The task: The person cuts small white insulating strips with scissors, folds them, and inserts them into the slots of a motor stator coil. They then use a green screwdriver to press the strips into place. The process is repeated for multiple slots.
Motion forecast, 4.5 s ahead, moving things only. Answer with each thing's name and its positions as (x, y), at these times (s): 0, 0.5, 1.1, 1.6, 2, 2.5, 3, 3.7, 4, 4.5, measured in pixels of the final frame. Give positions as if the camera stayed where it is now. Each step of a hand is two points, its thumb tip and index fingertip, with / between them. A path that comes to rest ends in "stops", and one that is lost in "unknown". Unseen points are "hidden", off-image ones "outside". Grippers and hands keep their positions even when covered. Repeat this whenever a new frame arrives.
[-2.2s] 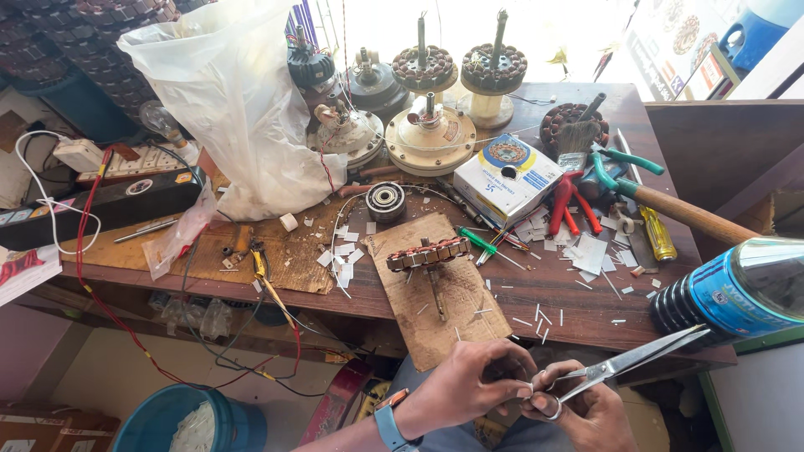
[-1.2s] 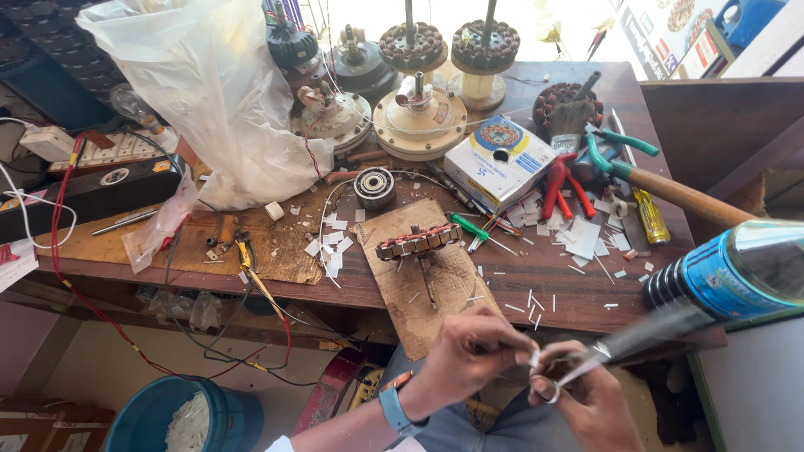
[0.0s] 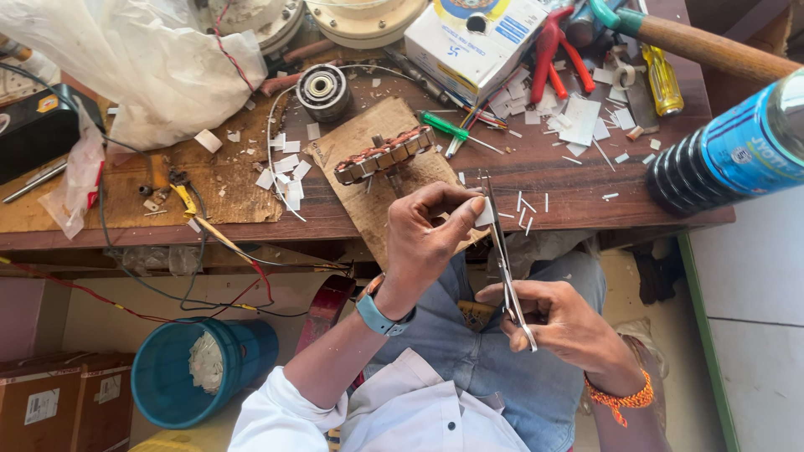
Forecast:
steel scissors: (504, 261) (500, 258) (523, 249) (498, 261) (502, 265) (545, 244) (536, 160) (520, 167) stops
small white insulating strip: (482, 213) (476, 210) (462, 190) (480, 215) (485, 216) (445, 185) (407, 248) (428, 250) (439, 259) (411, 252)
left hand: (479, 203)/(482, 197) (471, 198)/(475, 195) (458, 191)/(453, 161) (473, 210)/(479, 206) (478, 209)/(484, 207) (435, 189)/(439, 184) (398, 253)/(394, 234) (420, 254)/(419, 253) (425, 252)/(431, 254) (403, 250)/(402, 248)
right hand: (504, 351)/(484, 300) (501, 341)/(488, 306) (505, 321)/(492, 288) (495, 353)/(479, 307) (501, 356)/(486, 309) (545, 302)/(541, 270) (573, 189)/(565, 151) (442, 252)/(441, 235) (451, 263)/(450, 248) (423, 253)/(424, 237)

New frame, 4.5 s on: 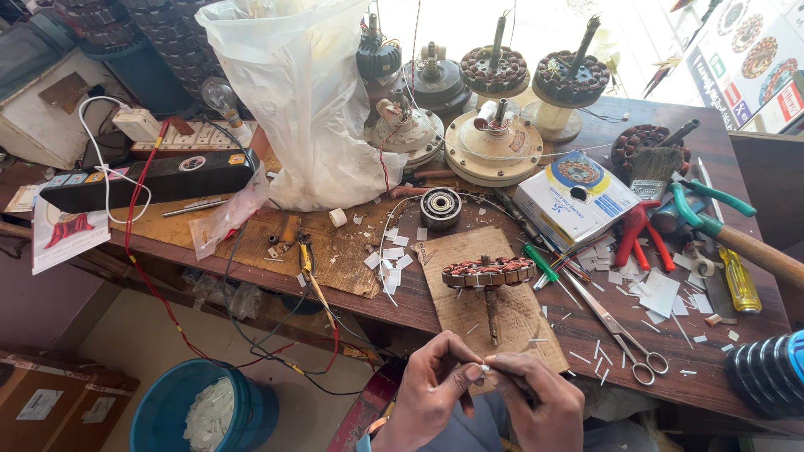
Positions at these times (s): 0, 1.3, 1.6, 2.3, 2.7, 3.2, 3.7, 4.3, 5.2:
small white insulating strip: (484, 370) (482, 369) (484, 383) (485, 386) (485, 377) (482, 376) (485, 402) hidden hidden
left hand: (480, 366)/(477, 364) (476, 371)/(479, 361) (477, 383)/(473, 379) (478, 393)/(476, 381) (479, 390)/(480, 377) (480, 388)/(478, 377) (483, 399)/(480, 384) (483, 395)/(482, 377) (479, 408)/(475, 396)
right hand: (492, 375)/(497, 359) (489, 373)/(495, 361) (479, 386)/(491, 380) (487, 393)/(495, 381) (488, 383)/(492, 372) (489, 379)/(489, 371) (496, 392)/(500, 383) (489, 390)/(491, 380) (486, 401)/(479, 392)

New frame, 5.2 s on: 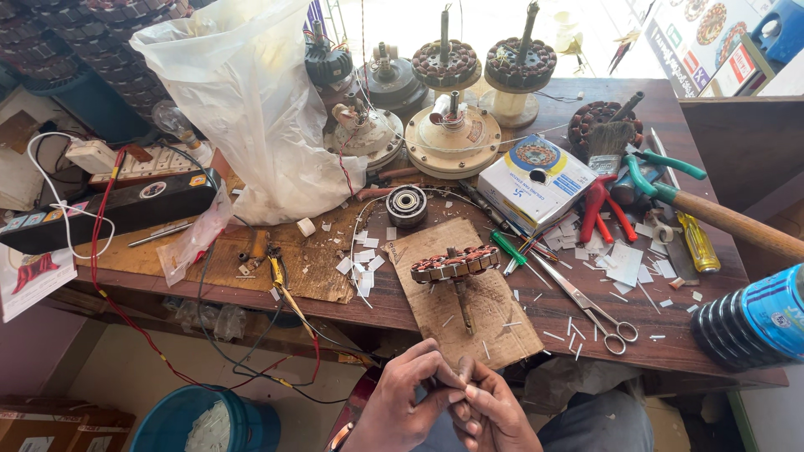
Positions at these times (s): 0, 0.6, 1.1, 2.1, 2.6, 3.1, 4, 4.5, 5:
small white insulating strip: hidden (519, 422) (586, 411) (493, 274) (487, 279) (483, 275) (482, 275) (490, 272) (497, 270)
copper-wound stator on shaft: (455, 265) (455, 265) (455, 265) (467, 266) (469, 267) (466, 266) (462, 267) (467, 267) (472, 261)
left hand: (461, 397)/(456, 386) (459, 392)/(460, 368) (448, 302)/(448, 257) (482, 288)/(485, 246) (471, 286)/(477, 252) (463, 282)/(472, 250) (468, 281)/(474, 249) (478, 279)/(483, 247) (483, 280)/(483, 251)
right hand: (471, 389)/(464, 381) (522, 420)/(519, 407) (578, 421)/(587, 388) (503, 274)/(502, 271) (497, 281)/(498, 276) (494, 285)/(487, 276) (500, 280)/(487, 273) (499, 275)/(496, 271) (507, 272)/(507, 268)

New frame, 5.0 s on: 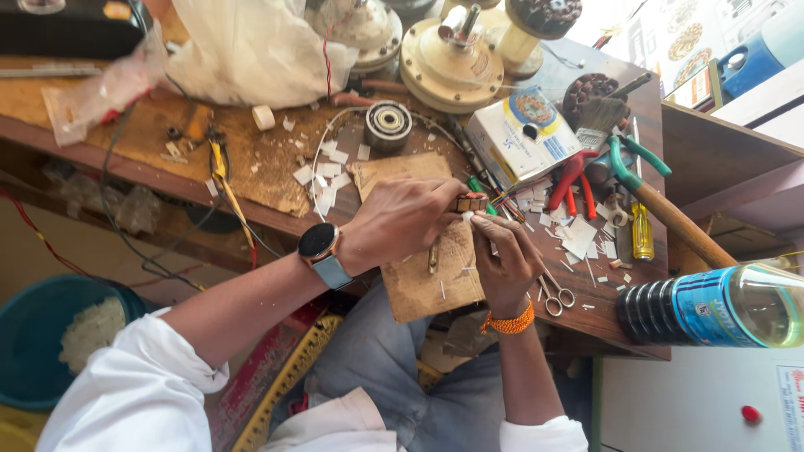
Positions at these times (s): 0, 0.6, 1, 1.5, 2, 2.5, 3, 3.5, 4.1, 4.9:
small white insulating strip: (467, 216) (463, 214) (462, 215) (464, 214) (470, 215) (476, 217) (483, 222) (465, 207) hidden hidden
left hand: (452, 222)/(459, 193) (451, 215)/(461, 190) (450, 219)/(458, 191) (447, 218)/(460, 192) (460, 225)/(464, 196) (461, 225)/(468, 200) (466, 227)/(472, 204) (444, 208)/(445, 189) (453, 214)/(457, 194) (444, 225)/(448, 204)
right hand: (476, 220)/(480, 216) (473, 222)/(476, 214) (467, 223)/(471, 219) (465, 224)/(468, 218) (472, 230)/(470, 218) (477, 226)/(478, 220) (487, 234)/(487, 223) (474, 214)/(469, 205) (484, 220)/(480, 205) (469, 236)/(462, 210)

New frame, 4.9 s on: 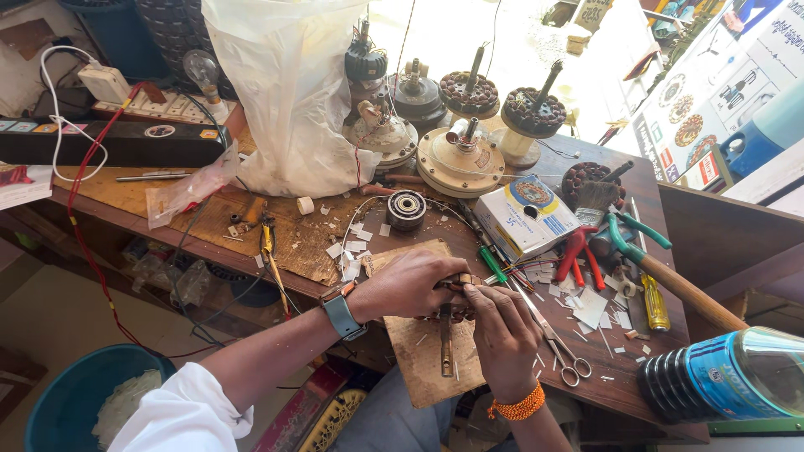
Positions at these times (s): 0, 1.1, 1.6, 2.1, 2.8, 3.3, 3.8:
copper-wound stator on shaft: (446, 280) (433, 285) (436, 287) (435, 289) (431, 299) (434, 304) (440, 297)
left hand: (458, 297)/(461, 278) (433, 304)/(442, 263) (441, 303)/(433, 269) (440, 302)/(428, 273) (438, 309)/(426, 283) (444, 315)/(429, 286) (448, 316)/(435, 285)
right hand: (480, 307)/(471, 282) (443, 302)/(452, 266) (441, 303)/(452, 269) (439, 302)/(448, 272) (436, 314)/(444, 283) (443, 314)/(446, 285) (473, 306)/(476, 279)

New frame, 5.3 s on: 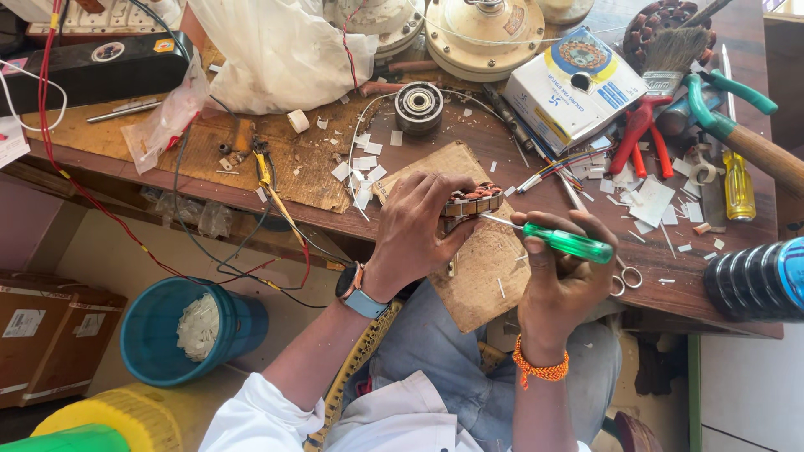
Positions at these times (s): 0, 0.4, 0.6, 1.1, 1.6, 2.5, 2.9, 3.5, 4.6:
copper-wound stator on shaft: (461, 203) (462, 205) (464, 207) (465, 206) (469, 207) (471, 208) (468, 208) (470, 206) (488, 213)
green screwdriver: (553, 239) (534, 245) (513, 269) (547, 244) (553, 245) (553, 194) (536, 207) (580, 199) (558, 266)
left hand: (478, 223)/(469, 184) (476, 224)/(476, 190) (475, 224)/(475, 192) (482, 226)/(481, 194) (486, 227)/(483, 194) (482, 240)/(483, 197) (475, 242)/(483, 196) (461, 232)/(469, 187) (510, 233)/(517, 199)
right hand: (529, 235)/(577, 214) (500, 235)/(512, 221) (491, 244)/(503, 232) (516, 233)/(519, 221) (526, 241)/(528, 225) (528, 196)/(530, 179) (511, 202)/(517, 183) (583, 200)/(569, 188) (532, 244)/(543, 231)

